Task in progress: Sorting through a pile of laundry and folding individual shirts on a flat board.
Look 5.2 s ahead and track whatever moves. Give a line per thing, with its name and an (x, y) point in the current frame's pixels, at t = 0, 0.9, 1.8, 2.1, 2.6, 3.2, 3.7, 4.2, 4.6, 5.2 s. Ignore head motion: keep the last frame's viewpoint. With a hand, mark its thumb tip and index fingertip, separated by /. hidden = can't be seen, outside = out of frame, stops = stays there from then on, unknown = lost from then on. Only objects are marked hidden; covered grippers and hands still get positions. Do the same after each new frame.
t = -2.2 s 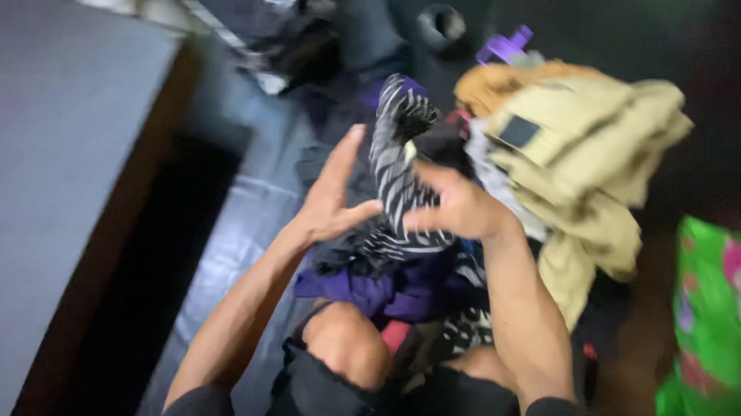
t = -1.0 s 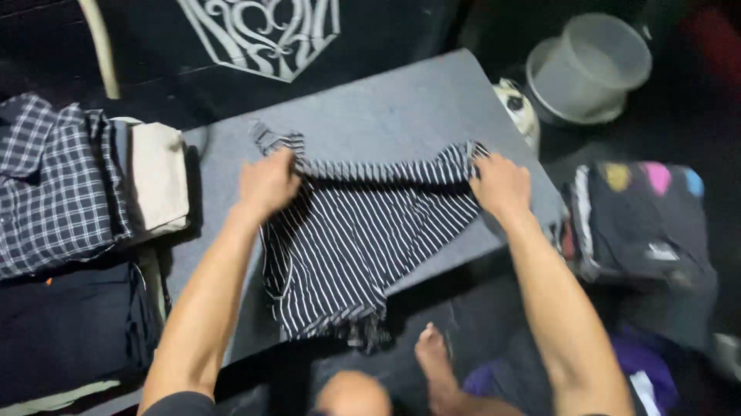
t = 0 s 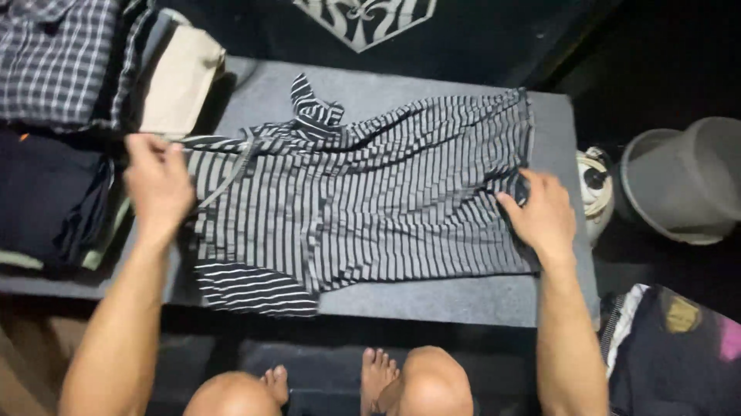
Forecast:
black and white striped shirt: (359, 202) (334, 182) (337, 198) (336, 199) (361, 187) (353, 205) (360, 202) (397, 203) (414, 160) (398, 187)
left hand: (172, 143)/(158, 145) (405, 183)/(402, 199) (383, 155)/(380, 167) (352, 139)/(354, 151) (263, 96)/(274, 112) (352, 173)/(331, 151) (343, 142)/(356, 131) (330, 152)/(346, 132) (307, 103)/(283, 45) (381, 198)/(386, 173)
right hand: (495, 196)/(516, 170) (455, 199)/(457, 196) (401, 151)/(400, 133) (409, 145)/(403, 129) (559, 197)/(564, 190) (489, 126)/(483, 118) (415, 188)/(437, 112) (505, 150)/(508, 164) (569, 104)/(587, 90) (425, 187)/(429, 160)

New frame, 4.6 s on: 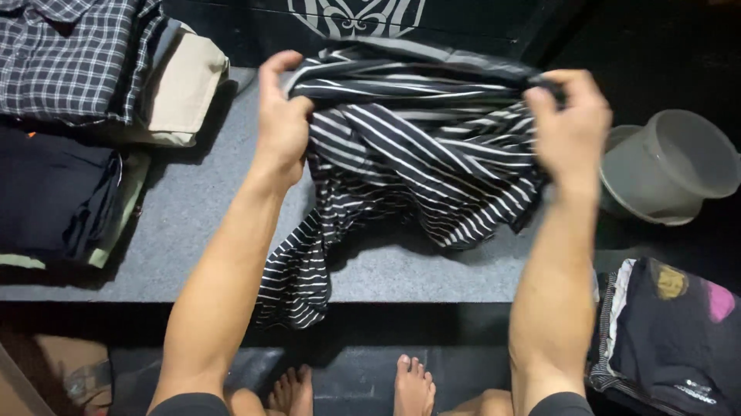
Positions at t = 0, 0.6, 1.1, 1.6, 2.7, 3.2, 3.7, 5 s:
black and white striped shirt: (405, 150) (390, 185) (398, 194) (395, 166) (405, 128) (390, 160) (385, 174) (385, 181)
left hand: (307, 103)/(283, 53) (374, 195)/(378, 172) (389, 221)/(379, 218) (381, 126)/(375, 120) (218, 82)/(229, 94) (370, 169)/(380, 142) (381, 178)/(385, 164) (377, 139)/(388, 142)
right hand: (533, 92)/(546, 80) (415, 183)/(416, 159) (416, 202)/(432, 157) (467, 111)/(469, 102) (569, 105)/(569, 107) (421, 141)/(410, 118) (418, 230)/(406, 228) (449, 122)/(457, 116)

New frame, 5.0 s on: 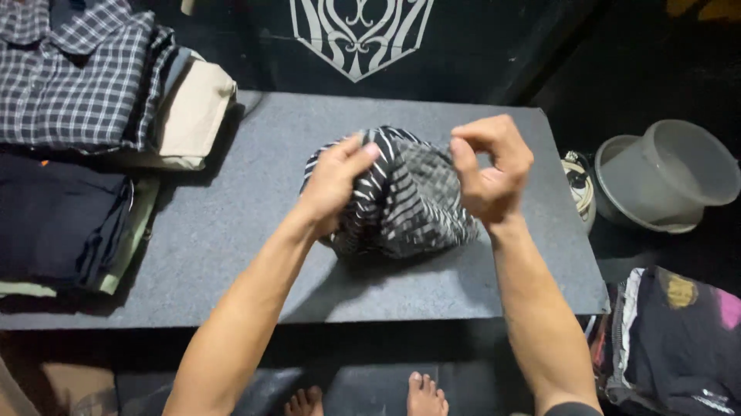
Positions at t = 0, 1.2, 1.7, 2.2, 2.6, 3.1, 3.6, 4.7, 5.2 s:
black and white striped shirt: (394, 194) (400, 168) (403, 195) (475, 193) (483, 196) (468, 143) (408, 209) (402, 210) (401, 203)
left hand: (384, 153)/(395, 156) (318, 136)/(329, 128) (394, 195)/(404, 151) (379, 204)/(382, 188) (453, 216)/(449, 171) (338, 153)/(344, 129) (389, 215)/(387, 208) (395, 209)/(377, 203) (375, 196)/(343, 198)
right hand: (456, 135)/(463, 129) (558, 116)/(558, 120) (441, 184)/(432, 180) (634, 118)/(636, 122) (653, 156)/(604, 179) (691, 108)/(669, 136) (486, 168)/(490, 170) (449, 162)/(452, 161) (449, 177)/(454, 178)

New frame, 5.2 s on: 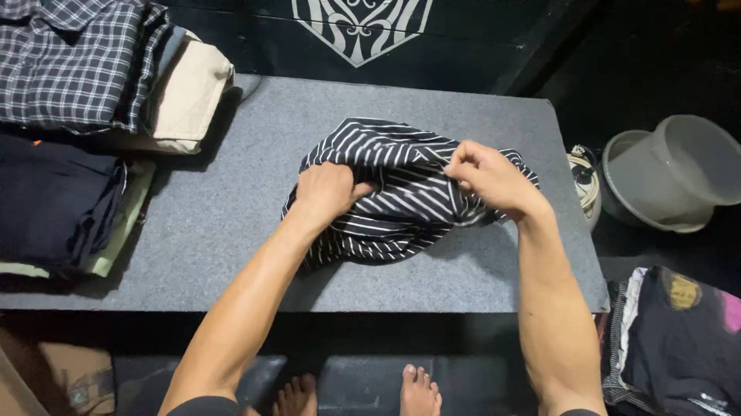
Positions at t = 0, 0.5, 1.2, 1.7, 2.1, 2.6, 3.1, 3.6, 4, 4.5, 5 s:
left hand: (373, 186)/(341, 189) (397, 195)/(369, 188) (358, 196)/(357, 195) (382, 221)/(392, 213) (402, 201)/(405, 187) (388, 182)/(388, 172) (378, 169)/(378, 162) (384, 171)/(386, 165) (370, 176)/(370, 174) (393, 186)/(387, 186) (366, 162)/(366, 167)
right hand: (448, 168)/(452, 169) (423, 151)/(427, 153) (495, 145)/(510, 158) (421, 184)/(419, 176) (444, 171)/(435, 165) (448, 171)/(442, 160) (449, 164)/(444, 158) (398, 199)/(403, 189) (429, 174)/(431, 172) (408, 173)/(408, 161) (402, 199)/(407, 157)

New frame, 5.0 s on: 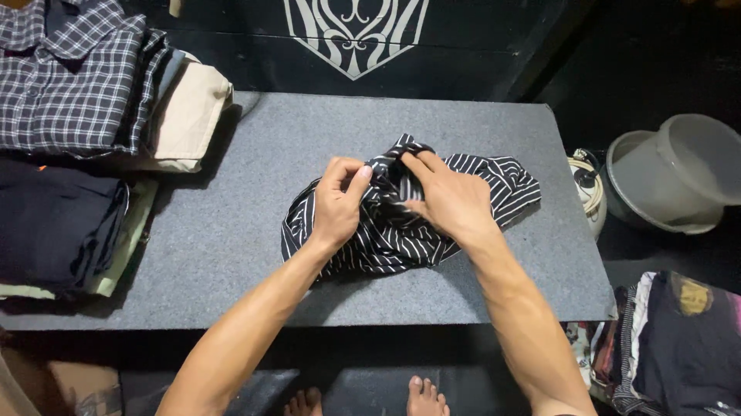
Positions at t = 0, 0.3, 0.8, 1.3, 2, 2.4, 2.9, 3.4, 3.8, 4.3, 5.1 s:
black and white striped shirt: (402, 211) (404, 211) (408, 206) (442, 166) (388, 177) (397, 190) (400, 179) (402, 187) (396, 182) (408, 185) (426, 223)
left hand: (367, 170)/(367, 175) (359, 168)/(362, 171) (362, 185)/(354, 168) (289, 133)/(278, 136) (265, 212)/(238, 202) (267, 209)/(240, 207) (260, 208)/(250, 207) (242, 208)/(238, 207) (243, 212)/(236, 212) (228, 230)/(223, 225) (279, 237)/(260, 234)
right hand: (404, 205)/(408, 163) (417, 185)/(425, 169) (449, 150)/(453, 150) (629, 55)/(641, 63) (521, 168)/(528, 163) (526, 177)/(535, 180) (536, 202)/(544, 206) (552, 207)/(556, 210) (535, 222)/(545, 225) (584, 240)/(586, 237) (530, 266)/(546, 267)

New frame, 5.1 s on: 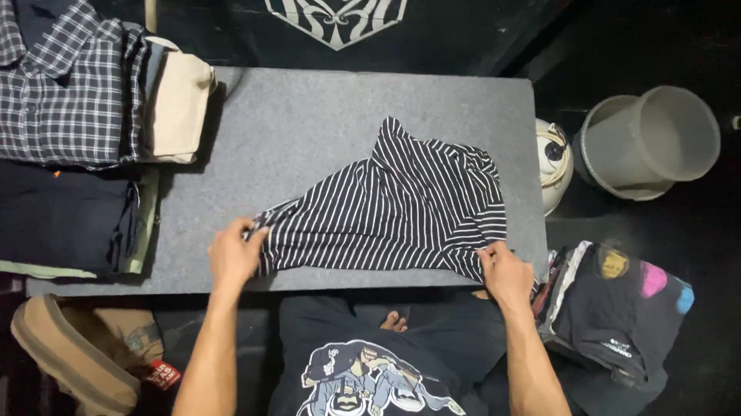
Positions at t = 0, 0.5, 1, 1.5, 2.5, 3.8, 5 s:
black and white striped shirt: (394, 214) (402, 229) (403, 225) (400, 222) (380, 38) (371, 187) (380, 200)
left hand: (265, 229)/(249, 226) (272, 277)/(260, 264) (287, 244)/(272, 240) (291, 247)/(289, 251) (28, 44)/(39, 76) (240, 274)/(213, 273) (292, 97)/(266, 84)
right hand: (480, 251)/(494, 250) (496, 293)/(508, 297) (510, 254)/(530, 249) (514, 275)/(525, 277) (730, 117)/(720, 136) (515, 229)/(532, 226) (500, 137)/(512, 137)

